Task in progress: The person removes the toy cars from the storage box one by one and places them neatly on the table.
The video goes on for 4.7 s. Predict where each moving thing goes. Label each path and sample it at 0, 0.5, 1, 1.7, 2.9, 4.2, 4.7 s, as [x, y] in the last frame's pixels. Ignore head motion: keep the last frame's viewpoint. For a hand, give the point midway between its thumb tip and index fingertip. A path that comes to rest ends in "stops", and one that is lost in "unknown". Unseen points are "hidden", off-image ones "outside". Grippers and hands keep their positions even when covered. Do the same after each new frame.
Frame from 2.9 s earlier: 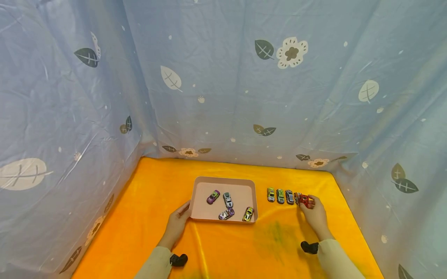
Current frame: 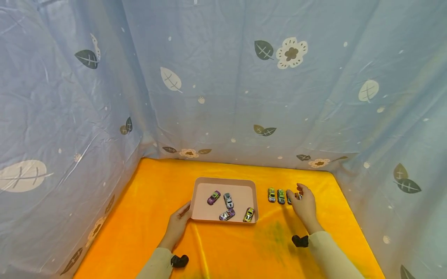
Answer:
yellow and black toy car: [249, 215] [249, 215] [249, 215] [249, 213] [245, 204] [277, 204] [274, 208]
right hand: [295, 187] [272, 193] [253, 203] [246, 214] [246, 207] [278, 209] [274, 209]

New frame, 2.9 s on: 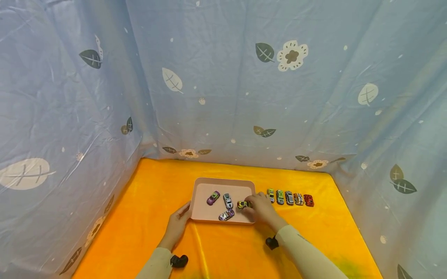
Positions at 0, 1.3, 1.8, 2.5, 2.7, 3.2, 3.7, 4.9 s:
yellow and black toy car: [244, 205] [276, 204] [273, 208] [272, 210] [272, 210] [272, 210] hidden [272, 212]
right hand: [245, 207] [277, 209] [274, 209] [272, 210] [272, 210] [276, 206] [256, 197] [230, 202]

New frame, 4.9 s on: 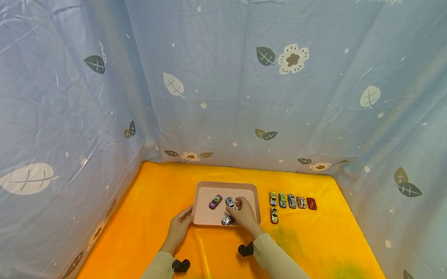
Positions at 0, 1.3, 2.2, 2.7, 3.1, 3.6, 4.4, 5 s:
white and light blue toy car: [230, 203] [231, 204] [245, 196] [267, 199] [282, 205] [287, 212] stops
right hand: [232, 205] [232, 208] [246, 201] [268, 203] [284, 209] [289, 218] stops

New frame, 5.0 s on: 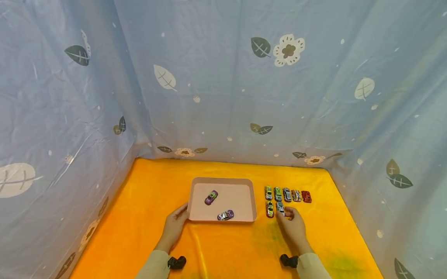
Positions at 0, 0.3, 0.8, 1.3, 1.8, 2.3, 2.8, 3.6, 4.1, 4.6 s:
purple and white toy car: [226, 215] [226, 215] [226, 215] [226, 215] [226, 215] [226, 215] [226, 216] [226, 215] [226, 214] [231, 207]
right hand: [283, 211] [284, 210] [269, 201] [248, 202] [235, 207] [233, 210] [229, 212] [225, 216] [226, 217] [231, 210]

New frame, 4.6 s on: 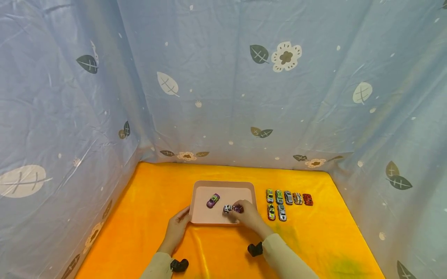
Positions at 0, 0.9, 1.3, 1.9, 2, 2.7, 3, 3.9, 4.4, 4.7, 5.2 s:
purple and white toy car: [233, 209] [268, 203] [286, 206] [296, 211] [296, 212] [294, 214] stops
right hand: [232, 213] [266, 204] [285, 206] [297, 213] [297, 213] [296, 215] [296, 215] [279, 201] [264, 199] [252, 198] [234, 203]

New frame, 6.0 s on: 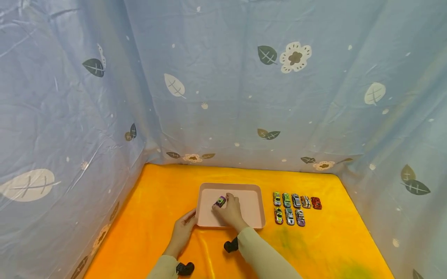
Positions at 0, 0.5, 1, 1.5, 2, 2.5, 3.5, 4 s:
purple and green toy car: [220, 202] [220, 202] [221, 203] [236, 198] [266, 198] [284, 202] [315, 216] [310, 215]
right hand: [220, 201] [217, 203] [219, 205] [234, 197] [262, 197] [282, 201] [318, 217] [316, 215]

